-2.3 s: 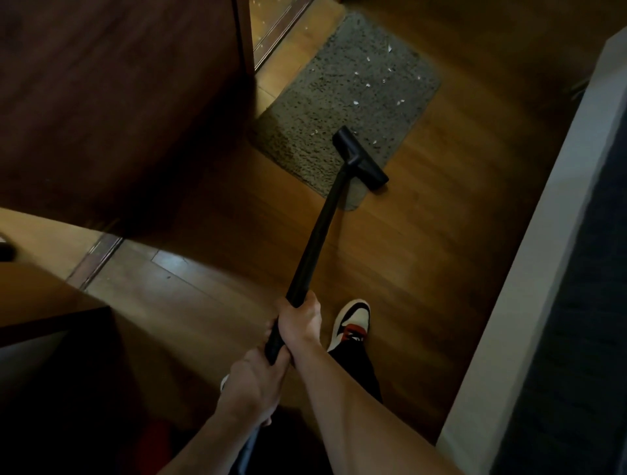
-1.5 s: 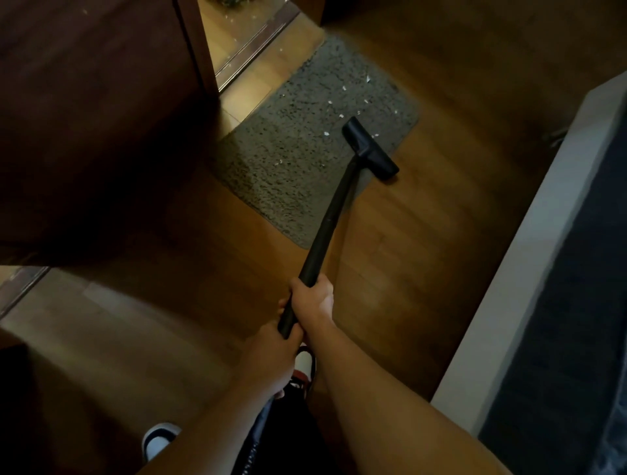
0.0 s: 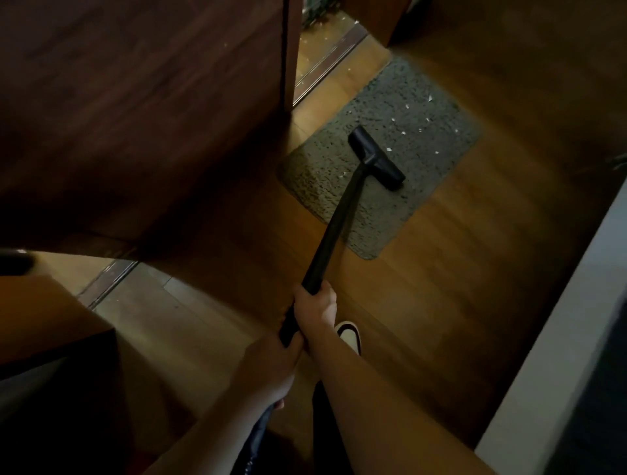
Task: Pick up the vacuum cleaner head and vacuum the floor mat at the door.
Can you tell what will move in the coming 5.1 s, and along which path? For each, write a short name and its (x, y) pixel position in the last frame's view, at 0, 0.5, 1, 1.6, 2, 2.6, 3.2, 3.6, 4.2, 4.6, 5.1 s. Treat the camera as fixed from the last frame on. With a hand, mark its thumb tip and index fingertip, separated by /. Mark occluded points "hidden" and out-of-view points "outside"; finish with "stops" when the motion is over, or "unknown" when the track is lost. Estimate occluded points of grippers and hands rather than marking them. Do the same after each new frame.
black vacuum wand with floor head and hose: (331, 238) (384, 192) (378, 209) (306, 262) (305, 234) (375, 161) (388, 152) (349, 201) (373, 225) (422, 193) (457, 165)
left hand: (298, 328)/(294, 357) (362, 271)/(366, 291) (353, 294)/(356, 317) (263, 368)/(254, 390) (278, 339)/(275, 349) (358, 241)/(361, 255) (368, 229)/(370, 245) (314, 282)/(312, 307) (337, 309)/(335, 328) (395, 263)/(394, 276) (438, 226)/(433, 236)
right hand: (296, 288)/(302, 285) (352, 240)/(357, 239) (342, 257)/(351, 256) (265, 325)/(275, 319) (277, 297)/(287, 293) (346, 220)/(351, 219) (357, 205)/(363, 205) (312, 251)/(320, 249) (331, 275)/(338, 273) (382, 238)/(389, 237) (420, 205)/(425, 205)

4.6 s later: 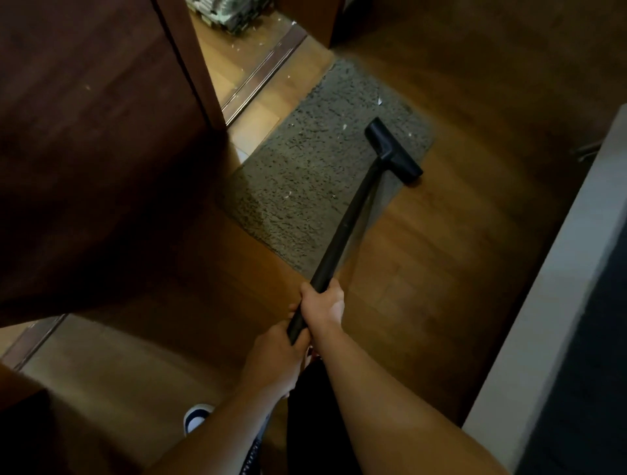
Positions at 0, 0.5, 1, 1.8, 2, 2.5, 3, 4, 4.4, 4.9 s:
black vacuum wand with floor head and hose: (342, 235) (384, 196) (371, 209) (257, 259) (263, 245) (314, 196) (319, 187) (263, 261) (331, 213) (366, 178)
left hand: (308, 325)/(306, 341) (361, 272)/(357, 283) (344, 291)/(340, 306) (213, 379)/(213, 407) (226, 356)/(228, 385) (296, 280)/(298, 299) (302, 272)/(304, 291) (224, 366)/(228, 390) (305, 302)/(308, 320) (346, 256)/(344, 277)
right hand: (305, 286)/(313, 284) (350, 240)/(356, 239) (336, 255)/(343, 254) (220, 327)/(234, 319) (232, 310)/(242, 304) (289, 247)/(299, 245) (295, 238)/(305, 236) (233, 317)/(242, 313) (299, 267)/(306, 264) (331, 225)/(340, 224)

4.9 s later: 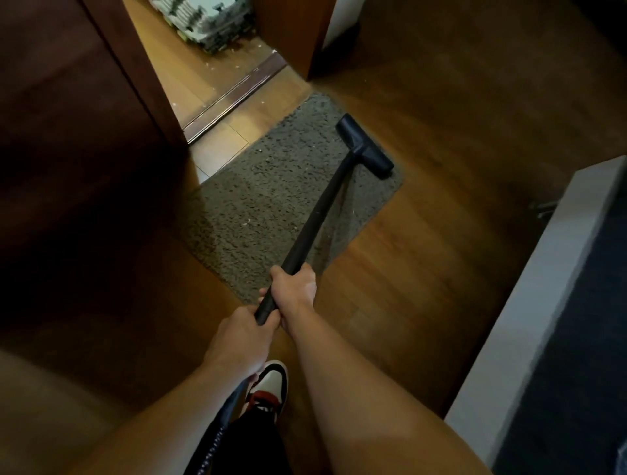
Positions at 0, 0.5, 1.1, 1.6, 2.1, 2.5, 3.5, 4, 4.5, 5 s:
black vacuum wand with floor head and hose: (313, 223) (275, 254) (198, 324) (260, 260) (309, 212) (290, 236) (275, 285) (336, 237) (333, 232) (258, 288)
left hand: (278, 309)/(273, 334) (229, 353)/(224, 382) (124, 456)/outside (207, 366)/(204, 394) (277, 297)/(274, 318) (248, 332)/(245, 355) (217, 386)/(212, 408) (301, 319)/(297, 335) (299, 311)/(289, 334) (198, 399)/(189, 433)
right hand: (274, 269)/(285, 268) (236, 302)/(249, 298) (151, 378)/(173, 368) (217, 314)/(230, 310) (274, 261)/(285, 260) (252, 285)/(265, 284) (229, 331)/(241, 330) (296, 281)/(306, 280) (295, 274)/(305, 275) (214, 338)/(229, 335)

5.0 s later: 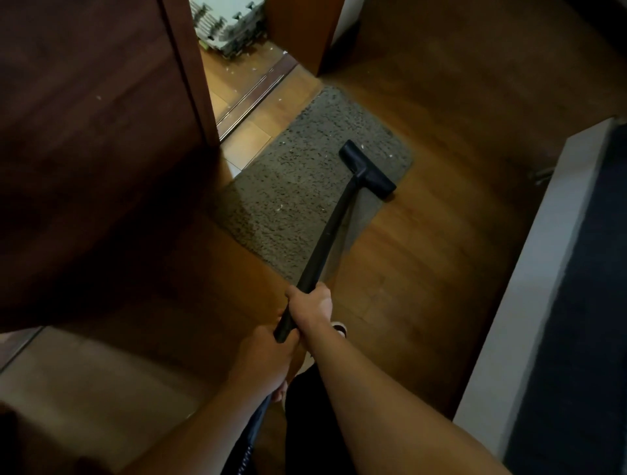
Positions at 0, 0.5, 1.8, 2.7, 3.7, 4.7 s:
black vacuum wand with floor head and hose: (325, 243) (318, 236) (329, 214) (333, 209) (297, 238) (195, 357)
left hand: (295, 328)/(293, 353) (293, 320)/(294, 340) (311, 295)/(312, 317) (315, 289)/(316, 309) (272, 332)/(275, 359) outside
right hand: (290, 289)/(299, 288) (286, 281)/(294, 281) (301, 260)/(310, 258) (305, 256)/(314, 255) (268, 294)/(279, 291) (163, 431)/(180, 416)

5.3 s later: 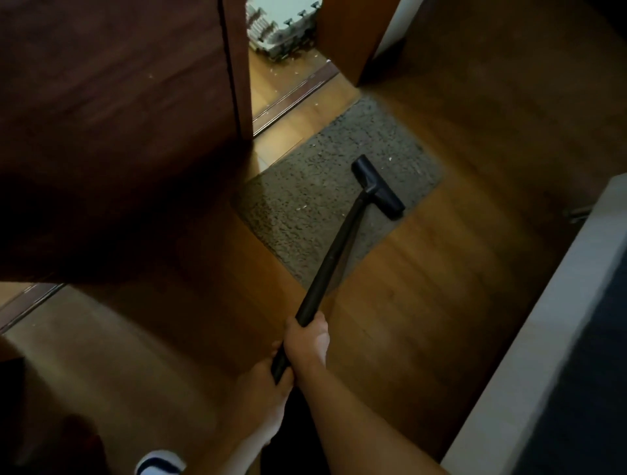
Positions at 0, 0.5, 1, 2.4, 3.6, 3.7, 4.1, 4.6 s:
black vacuum wand with floor head and hose: (328, 264) (380, 201) (344, 230) (380, 193) (209, 364) (212, 369) (277, 314) (298, 296)
left hand: (292, 359)/(292, 377) (360, 265)/(355, 282) (314, 312)/(313, 335) (363, 252)/(356, 267) outside outside (250, 433)/(253, 455) (279, 407)/(280, 438)
right hand: (293, 318)/(299, 318) (350, 238)/(358, 241) (309, 274)/(319, 275) (350, 229)/(356, 232) (170, 442)/(185, 432) (170, 450)/(184, 443) (249, 372)/(263, 364) (271, 355)/(284, 347)

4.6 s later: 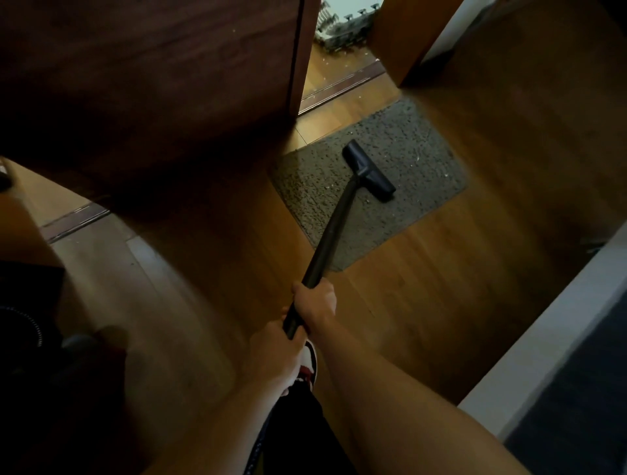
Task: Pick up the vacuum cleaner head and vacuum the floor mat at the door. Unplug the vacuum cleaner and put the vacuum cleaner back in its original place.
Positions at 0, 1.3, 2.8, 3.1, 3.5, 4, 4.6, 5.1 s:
black vacuum wand with floor head and hose: (330, 236) (292, 270) (200, 338) (137, 368) (87, 399) outside outside outside
left hand: (301, 322)/(299, 345) (267, 372)/(260, 391) (149, 472)/(139, 469) outside/(78, 471) outside outside outside outside
right hand: (295, 287)/(306, 285) (260, 325)/(271, 322) (167, 386)/(189, 384) (105, 439)/(108, 379) outside/(63, 468) outside outside outside

